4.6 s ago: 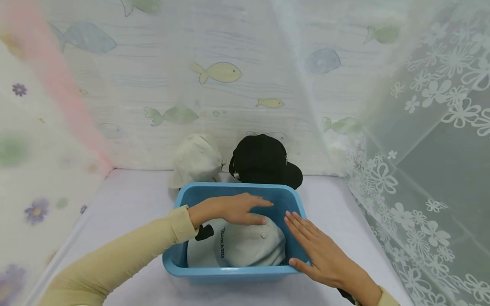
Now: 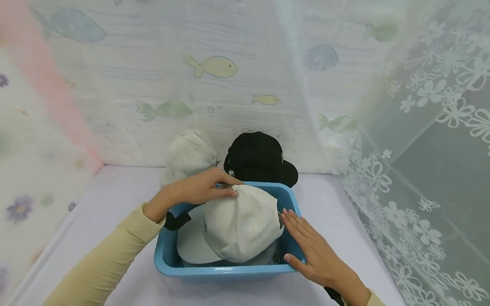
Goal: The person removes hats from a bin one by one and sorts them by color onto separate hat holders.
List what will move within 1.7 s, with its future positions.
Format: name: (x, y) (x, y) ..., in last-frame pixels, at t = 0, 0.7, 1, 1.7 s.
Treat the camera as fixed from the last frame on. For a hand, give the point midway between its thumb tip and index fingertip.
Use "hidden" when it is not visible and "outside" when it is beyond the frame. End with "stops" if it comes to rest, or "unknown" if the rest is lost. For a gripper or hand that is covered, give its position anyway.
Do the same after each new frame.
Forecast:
white baseball cap with dark lettering: (233, 224) (229, 206) (226, 182) (198, 138)
left hand: (240, 192) (230, 169) (222, 145) (192, 104)

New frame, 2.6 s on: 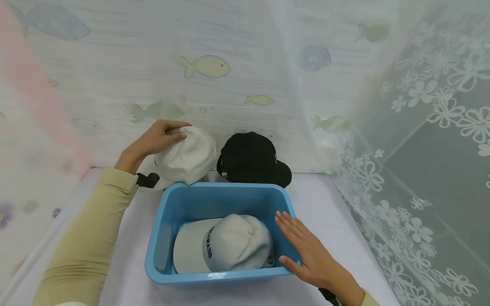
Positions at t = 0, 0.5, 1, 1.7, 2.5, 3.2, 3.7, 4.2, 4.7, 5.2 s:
left hand: (187, 130) (188, 130) (177, 122) (135, 144) (131, 177) (136, 192) (147, 188) (146, 182) (146, 171) (144, 183)
right hand: (275, 237) (277, 238) (276, 238) (248, 211) (196, 141) (201, 150) (202, 144) (198, 148) stops

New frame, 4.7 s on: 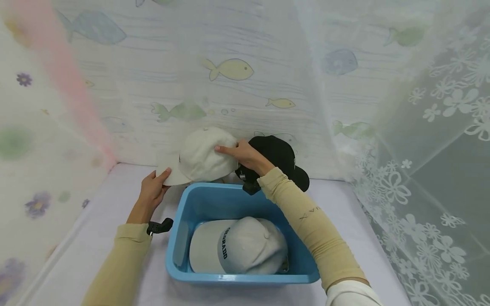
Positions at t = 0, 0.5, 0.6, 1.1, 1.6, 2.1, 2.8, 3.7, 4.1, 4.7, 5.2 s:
left hand: (169, 168) (167, 179) (168, 181) (172, 181) (169, 170) (174, 175) (170, 172) (176, 174) (173, 178) (163, 187) (163, 165)
right hand: (218, 148) (215, 150) (214, 152) (213, 157) (216, 153) (216, 155) (222, 150) (218, 154) (221, 156) (230, 154) (252, 181)

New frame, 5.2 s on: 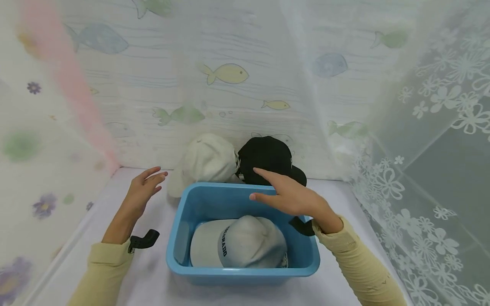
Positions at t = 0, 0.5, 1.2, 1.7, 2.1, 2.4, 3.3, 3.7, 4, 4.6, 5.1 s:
left hand: (160, 169) (189, 151) (258, 181) (269, 205) (268, 220) (268, 225) (264, 235) (266, 237) (264, 236) (265, 234) (265, 229)
right hand: (251, 181) (278, 204) (288, 232) (293, 239) (293, 237) stops

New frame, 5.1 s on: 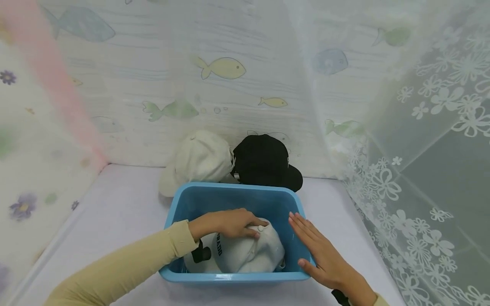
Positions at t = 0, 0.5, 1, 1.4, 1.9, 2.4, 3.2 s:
white baseball cap with dark lettering: (240, 248) (243, 247) (248, 244) (250, 239) (250, 233) (244, 214) (220, 152)
left hand: (262, 231) (263, 230) (264, 221) (263, 214) (257, 200) (247, 173) (211, 110)

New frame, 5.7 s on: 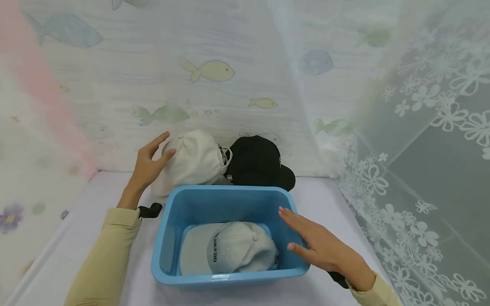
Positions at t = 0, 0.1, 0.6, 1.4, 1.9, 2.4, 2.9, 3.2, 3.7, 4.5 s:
left hand: (169, 141) (163, 147) (139, 176) (153, 177) (153, 174) (154, 181) (152, 180) (154, 183) (155, 183) (152, 192)
right hand: (280, 227) (273, 218) (228, 152) (213, 141) (204, 149) (209, 150) (208, 148) (207, 151) (206, 153) (207, 158)

